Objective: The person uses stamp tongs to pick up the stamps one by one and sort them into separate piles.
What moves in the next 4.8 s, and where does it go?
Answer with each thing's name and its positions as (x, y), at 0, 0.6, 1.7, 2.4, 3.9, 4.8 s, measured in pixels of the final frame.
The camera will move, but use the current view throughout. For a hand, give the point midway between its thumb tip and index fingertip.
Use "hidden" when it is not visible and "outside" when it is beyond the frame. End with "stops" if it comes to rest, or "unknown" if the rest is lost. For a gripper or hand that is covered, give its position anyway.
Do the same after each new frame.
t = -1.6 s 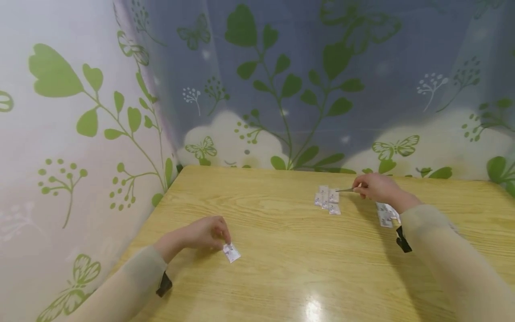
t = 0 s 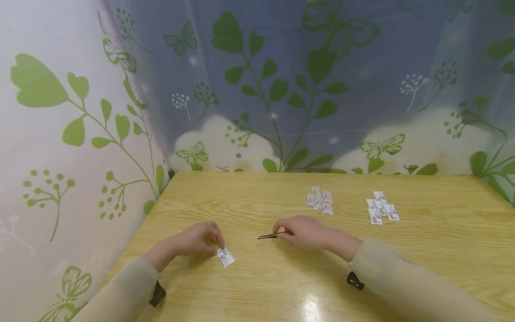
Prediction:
metal stamp tongs: (273, 235) (248, 255) (245, 253) (250, 251) (304, 241) (309, 241)
white printed stamp: (226, 258) (225, 256) (226, 256) (231, 257) (287, 252) (286, 247)
left hand: (222, 246) (222, 245) (221, 246) (225, 245) (280, 246) (281, 244)
right hand: (275, 232) (253, 251) (251, 248) (255, 246) (305, 237) (310, 237)

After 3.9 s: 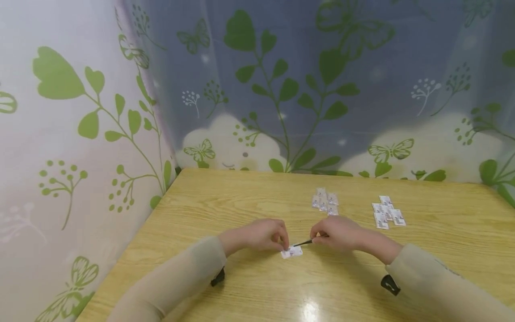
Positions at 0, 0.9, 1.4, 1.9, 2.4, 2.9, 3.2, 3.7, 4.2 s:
metal stamp tongs: (308, 241) (313, 242) (307, 237) (306, 245) (312, 242) (370, 222) (399, 221) (412, 226) (415, 226)
white printed stamp: (291, 252) (291, 247) (290, 248) (289, 246) (295, 244) (348, 219) (378, 219) (391, 224) (391, 224)
left hand: (284, 246) (285, 244) (287, 244) (287, 243) (289, 238) (276, 224) (261, 223) (228, 220) (213, 218)
right hand: (309, 237) (314, 238) (308, 234) (309, 241) (314, 237) (369, 220) (398, 221) (410, 225) (410, 225)

